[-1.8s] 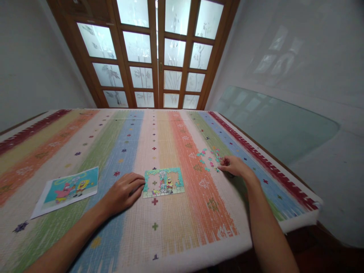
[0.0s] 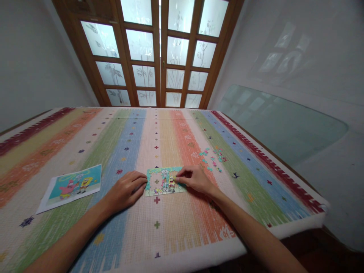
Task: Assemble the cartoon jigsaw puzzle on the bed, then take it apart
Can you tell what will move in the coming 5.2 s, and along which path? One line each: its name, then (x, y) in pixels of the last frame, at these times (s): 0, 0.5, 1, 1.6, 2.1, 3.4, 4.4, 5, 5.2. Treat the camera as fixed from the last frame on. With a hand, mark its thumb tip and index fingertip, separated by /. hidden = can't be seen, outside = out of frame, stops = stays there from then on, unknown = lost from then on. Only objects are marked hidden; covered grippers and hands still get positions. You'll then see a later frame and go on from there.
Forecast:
yellow and teal jigsaw piece: hidden hidden hidden hidden hidden (213, 171) (176, 180) stops
right hand: (176, 180)/(176, 180) (175, 179)/(176, 179) (175, 179)/(176, 180) (174, 179)/(174, 180) (215, 157)/(211, 157) (217, 176)/(214, 174) (177, 182)/(177, 182) (176, 185)/(175, 186) (176, 187)/(174, 185)

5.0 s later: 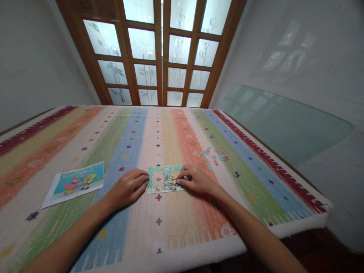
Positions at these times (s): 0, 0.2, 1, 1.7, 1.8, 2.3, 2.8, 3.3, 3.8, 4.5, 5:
right hand: (177, 183)/(176, 184) (177, 185)/(176, 183) (197, 159)/(194, 159) (235, 156)/(228, 155) (231, 156)/(226, 155) (225, 157)/(223, 158) (211, 156)/(208, 153) (197, 164)/(195, 163) (211, 153)/(207, 149) (209, 156)/(205, 153) (206, 160)/(206, 161)

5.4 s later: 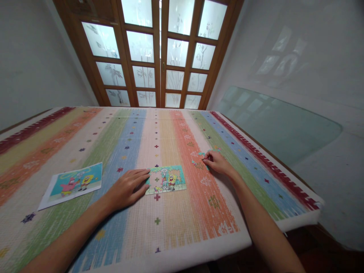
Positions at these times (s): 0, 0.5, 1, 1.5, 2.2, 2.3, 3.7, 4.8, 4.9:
teal jigsaw piece: (202, 159) (179, 173) (178, 174) hidden hidden hidden hidden hidden hidden
teal jigsaw piece: hidden hidden hidden (207, 167) (207, 166) (207, 166) (174, 172) stops
right hand: (204, 161)/(204, 161) (182, 174)/(178, 174) (179, 175)/(177, 177) (185, 169)/(182, 171) (207, 169)/(207, 167) (206, 169)/(207, 167) (175, 173)/(172, 173) (180, 169)/(174, 172) (180, 170)/(174, 174)

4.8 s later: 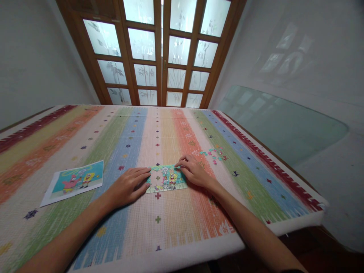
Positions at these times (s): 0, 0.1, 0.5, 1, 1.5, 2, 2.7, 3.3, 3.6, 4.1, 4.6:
teal jigsaw piece: hidden hidden hidden hidden hidden (205, 151) (195, 161) (177, 169) (175, 173) (173, 169) (173, 170)
right hand: (181, 168)/(175, 171) (181, 168)/(176, 173) (182, 167)/(176, 170) (215, 150)/(212, 148) (210, 151)/(210, 151) (206, 152)/(205, 150) (198, 159)/(197, 159) (179, 171)/(175, 171) (175, 175)/(176, 175) (176, 170)/(172, 172) (174, 171)/(173, 173)

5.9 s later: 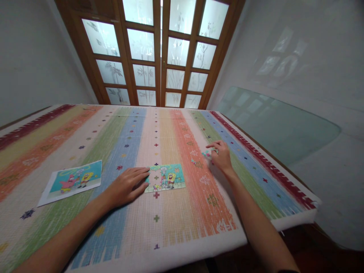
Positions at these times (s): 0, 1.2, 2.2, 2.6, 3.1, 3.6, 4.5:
teal and pink jigsaw piece: hidden (218, 159) (178, 169) stops
right hand: (214, 152)/(205, 148) (218, 160)/(217, 161) (178, 171)/(177, 172) stops

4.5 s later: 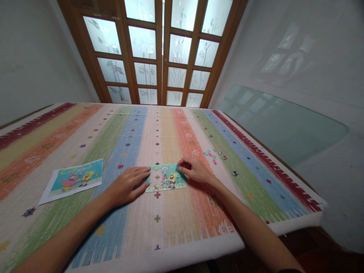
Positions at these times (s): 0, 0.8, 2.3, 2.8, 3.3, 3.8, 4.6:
right hand: (180, 170)/(177, 170) (183, 171)/(183, 171) (181, 171)/(178, 171) (177, 191)/(171, 172) (181, 191)/(178, 178) (184, 190)/(181, 180) (183, 188)/(182, 179)

